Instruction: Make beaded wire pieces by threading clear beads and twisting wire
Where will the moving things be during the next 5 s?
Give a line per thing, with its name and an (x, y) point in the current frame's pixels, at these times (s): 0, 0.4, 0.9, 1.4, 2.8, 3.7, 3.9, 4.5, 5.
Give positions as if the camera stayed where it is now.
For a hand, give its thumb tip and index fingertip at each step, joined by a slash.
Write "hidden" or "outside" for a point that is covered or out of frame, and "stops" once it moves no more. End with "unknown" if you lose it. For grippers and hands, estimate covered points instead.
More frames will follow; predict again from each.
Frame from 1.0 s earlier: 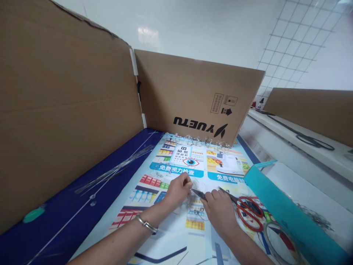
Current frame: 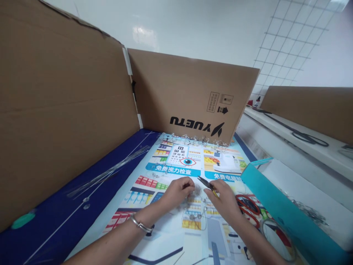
yellow-handled pliers: (211, 188) (203, 188) (203, 190) (210, 191) (206, 195) (207, 195) (207, 195) (210, 195) (210, 196)
left hand: (193, 188)/(193, 191) (194, 190)/(195, 191) (195, 192)/(198, 186) (195, 198)/(199, 186) (195, 196)/(199, 190) (198, 198)/(198, 200) (198, 197)/(198, 201) (196, 191)/(195, 196) (195, 190)/(195, 194)
right hand: (207, 190)/(209, 189) (201, 189)/(203, 192) (202, 191)/(202, 191) (207, 190)/(206, 189) (209, 196)/(205, 195) (209, 196)/(205, 194) (208, 196)/(205, 194) (216, 195)/(213, 196) (219, 197)/(215, 199)

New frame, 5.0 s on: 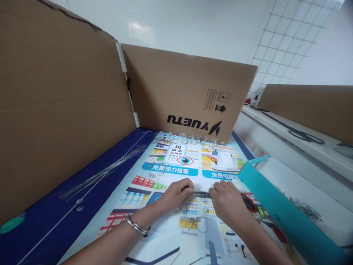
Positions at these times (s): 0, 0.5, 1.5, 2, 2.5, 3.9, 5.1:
yellow-handled pliers: (208, 195) (207, 197) (208, 199) (207, 198) (208, 198) (216, 189) (207, 196)
right hand: (216, 196)/(213, 198) (216, 198)/(212, 200) (210, 202)/(212, 203) (213, 200)/(212, 201) (213, 200)/(212, 200) (215, 191)/(214, 187) (207, 198)/(206, 198)

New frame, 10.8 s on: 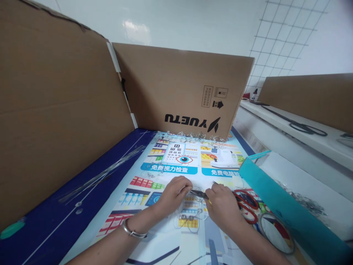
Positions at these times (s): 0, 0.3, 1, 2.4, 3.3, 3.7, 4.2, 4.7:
yellow-handled pliers: (205, 196) (205, 197) (204, 197) (207, 192) (211, 187) (211, 189) (209, 190) (208, 191)
wire piece with clear beads: (190, 202) (190, 203) (189, 203) (186, 196) (190, 195) stops
left hand: (190, 186)/(192, 190) (190, 187)/(191, 191) (189, 187)/(192, 192) (183, 179)/(185, 182) (181, 185)/(186, 184) (186, 188)/(192, 188) stops
right hand: (209, 198)/(209, 198) (208, 198)/(208, 199) (209, 200)/(208, 201) (205, 195)/(205, 194) (208, 190)/(206, 187) (208, 192)/(205, 188) (207, 192)/(204, 191) (206, 192)/(203, 191)

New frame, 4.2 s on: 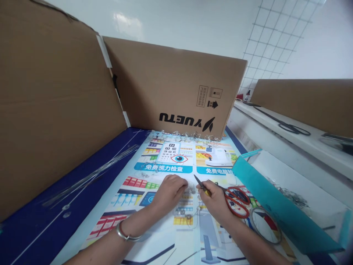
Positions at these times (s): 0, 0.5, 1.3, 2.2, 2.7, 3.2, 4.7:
wire piece with clear beads: (189, 194) (188, 194) (187, 193) (188, 194) (188, 196) (185, 198) (185, 201)

